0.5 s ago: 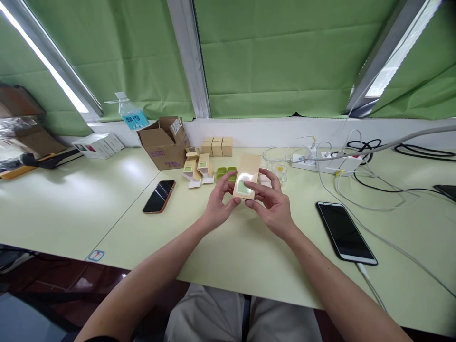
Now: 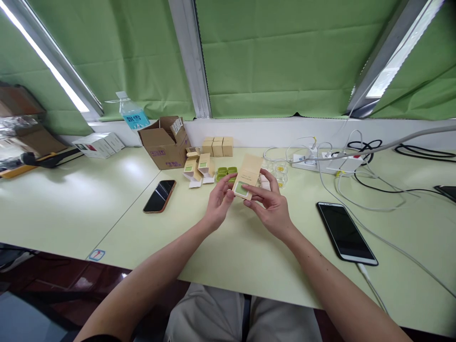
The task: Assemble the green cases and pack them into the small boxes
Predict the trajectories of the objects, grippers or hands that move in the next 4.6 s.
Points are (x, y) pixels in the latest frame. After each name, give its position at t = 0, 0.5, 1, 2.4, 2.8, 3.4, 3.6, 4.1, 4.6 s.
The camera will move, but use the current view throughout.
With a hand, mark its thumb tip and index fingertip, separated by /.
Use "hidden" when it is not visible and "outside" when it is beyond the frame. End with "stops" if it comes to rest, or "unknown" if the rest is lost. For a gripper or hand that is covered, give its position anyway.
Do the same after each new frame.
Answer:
small kraft paper box: (247, 180) (227, 189) (243, 214) stops
green plastic case base: hidden (233, 178) (233, 178) (225, 167) (231, 171) (243, 180) (245, 180) (248, 185) (248, 186)
small yellow plastic loop: hidden hidden hidden hidden (268, 171) (250, 180) (249, 181) hidden hidden
left hand: (234, 190)/(237, 174) (225, 199)/(226, 181) (231, 211)/(249, 196) (232, 172)/(223, 159) unknown
right hand: (244, 200)/(243, 186) (263, 187)/(258, 190) (271, 190)/(265, 183) (253, 181)/(246, 181) (273, 169)/(270, 168) (256, 183)/(248, 181) (258, 183)/(248, 181) (257, 183)/(247, 183) (255, 182)/(247, 187)

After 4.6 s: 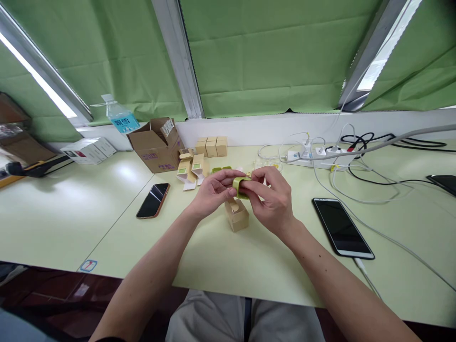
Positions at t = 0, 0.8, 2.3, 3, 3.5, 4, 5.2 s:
green plastic case base: (241, 187) (236, 180) (235, 180) (222, 169) (226, 168) (232, 176) (242, 179)
small yellow plastic loop: hidden (236, 180) hidden (222, 169) (226, 169) (222, 177) hidden
pale pink rounded insert: hidden hidden hidden (258, 184) (258, 174) (245, 179) (249, 178)
left hand: (238, 190)/(245, 177) (229, 183)/(235, 169) (230, 183)/(230, 172) (220, 171)/(221, 160) (223, 169)/(226, 159) (232, 176)/(238, 165) (244, 185)/(246, 170)
right hand: (248, 183)/(240, 188) (243, 189)/(235, 181) (241, 187)/(226, 182) (266, 188)/(261, 183) (254, 178)/(260, 171) (241, 181)/(241, 179) (242, 178)/(243, 179)

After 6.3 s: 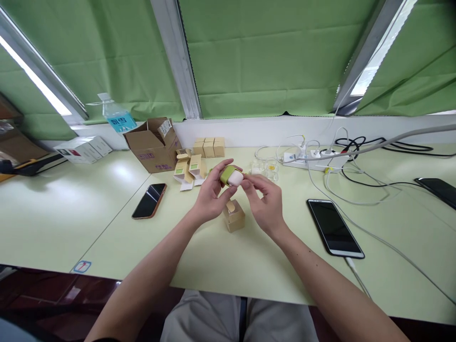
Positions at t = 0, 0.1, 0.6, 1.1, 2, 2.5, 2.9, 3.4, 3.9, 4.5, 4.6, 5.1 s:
green plastic case base: (228, 175) (227, 175) (232, 180) (233, 181) (234, 183) (234, 182) (234, 182) (233, 182) (232, 180) (231, 180) stops
left hand: (237, 188)/(235, 161) (235, 187)/(237, 163) (237, 188)/(246, 170) (238, 188)/(246, 173) (230, 180)/(245, 173) (236, 180)/(249, 174) (233, 176)/(248, 174) (236, 179)/(248, 173) (236, 179)/(244, 168) (233, 183)/(241, 173) (233, 183)/(240, 173) (234, 190)/(239, 171)
right hand: (240, 180)/(236, 179) (241, 185)/(240, 172) (241, 187)/(233, 181) (239, 191)/(229, 181) (234, 191)/(234, 173) (236, 191)/(230, 178) (237, 190)/(234, 175) (238, 189)/(232, 174) (240, 190)/(233, 173) (240, 190)/(233, 171) (239, 189)/(232, 171) (238, 191)/(227, 169)

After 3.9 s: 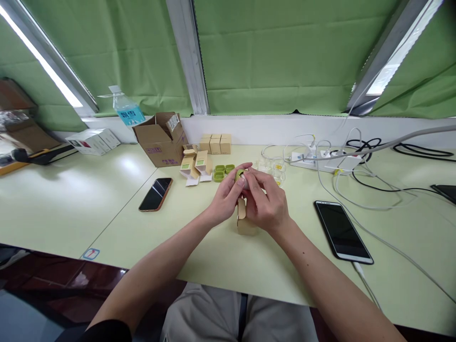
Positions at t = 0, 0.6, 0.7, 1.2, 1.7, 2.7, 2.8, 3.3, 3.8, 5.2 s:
small kraft paper box: (246, 220) (246, 220) (246, 220) (246, 220) (246, 220) (246, 220) (246, 220) (246, 220) (246, 220) (249, 195)
green plastic case base: (240, 177) (240, 177) (239, 178) (237, 178) (226, 167) (235, 169) (238, 171) (248, 182) (249, 183) (271, 164)
small yellow plastic loop: hidden hidden hidden hidden hidden (227, 168) (229, 171) (241, 179) (243, 179) (278, 158)
pale pink rounded insert: (243, 180) (245, 181) (244, 181) (240, 179) (229, 167) (242, 170) (246, 172) (255, 185) (257, 186) (263, 165)
clear plastic case cover: hidden hidden hidden hidden hidden (264, 178) (258, 179) (257, 185) (257, 186) (261, 165)
left hand: (245, 176)/(252, 165) (243, 180)/(249, 170) (243, 180)/(249, 170) (243, 187)/(248, 168) (230, 169)/(232, 158) (242, 179)/(237, 160) (244, 181)/(239, 162) (247, 189)/(252, 170) (246, 184)/(250, 177) (241, 198)/(250, 187)
right hand: (248, 188)/(242, 169) (248, 187)/(242, 168) (247, 187)/(241, 167) (246, 189)/(237, 165) (275, 178)/(269, 177) (261, 180)/(263, 164) (259, 181)/(257, 168) (256, 183)/(250, 172) (254, 184)/(249, 174) (263, 170)/(269, 159)

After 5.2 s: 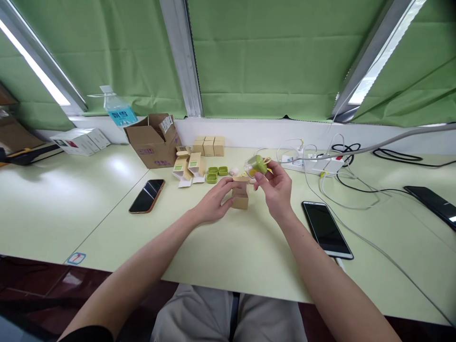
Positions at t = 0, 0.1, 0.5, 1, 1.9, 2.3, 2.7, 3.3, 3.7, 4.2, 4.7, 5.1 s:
small kraft paper box: (240, 196) (240, 196) (236, 197) (235, 198) (234, 197) (233, 197) (233, 198) (231, 200) (230, 200) (233, 199) (234, 148) (229, 144)
green plastic case base: (261, 166) (256, 167) (240, 183) (235, 190) (235, 194) hidden hidden hidden hidden hidden hidden hidden
small yellow plastic loop: (267, 161) (264, 162) (240, 179) (233, 186) (235, 193) hidden hidden hidden hidden hidden hidden hidden
clear plastic case cover: (252, 167) (247, 168) (239, 189) hidden hidden hidden hidden hidden hidden hidden hidden hidden
left hand: (233, 198)/(242, 188) (234, 200)/(241, 189) (230, 199)/(231, 187) (231, 199)/(233, 180) (230, 199)/(229, 180) (234, 190)/(230, 181) (232, 192)/(231, 185) (230, 201)/(231, 192) (230, 198)/(229, 197) (235, 206)/(240, 187) (234, 153)/(238, 142) (237, 153)/(239, 142)
right hand: (253, 172)/(259, 161) (249, 176)/(256, 163) (240, 192)/(238, 176) (241, 197)/(233, 183) (245, 187)/(243, 178) (234, 195)/(236, 181) (241, 194)/(240, 188) (236, 198)/(237, 195) (236, 198)/(235, 200) (251, 181)/(249, 188) (249, 187)/(244, 189) (243, 193)/(237, 191)

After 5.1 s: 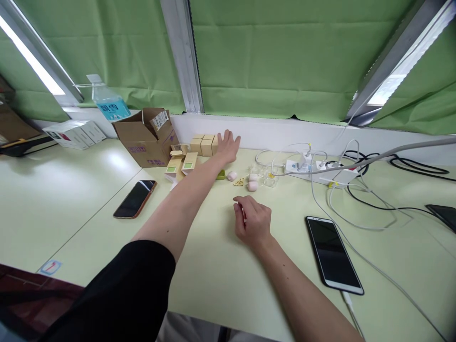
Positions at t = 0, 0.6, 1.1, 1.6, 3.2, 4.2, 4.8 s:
kraft paper box with green label: (177, 155) (177, 155) (177, 155) (180, 159) (233, 193) (235, 199) (234, 199)
left hand: (237, 156)/(240, 143) (241, 159)/(237, 152) (216, 154)/(218, 148) (180, 155)/(180, 154) (228, 205)/(233, 190) (230, 207)/(234, 189) (233, 218)/(233, 182)
right hand: (239, 206)/(231, 203) (235, 208)/(228, 204) (236, 207)/(230, 205) (235, 209)/(230, 208) (233, 197)/(241, 191) (232, 208)/(241, 190) (237, 213)/(242, 187)

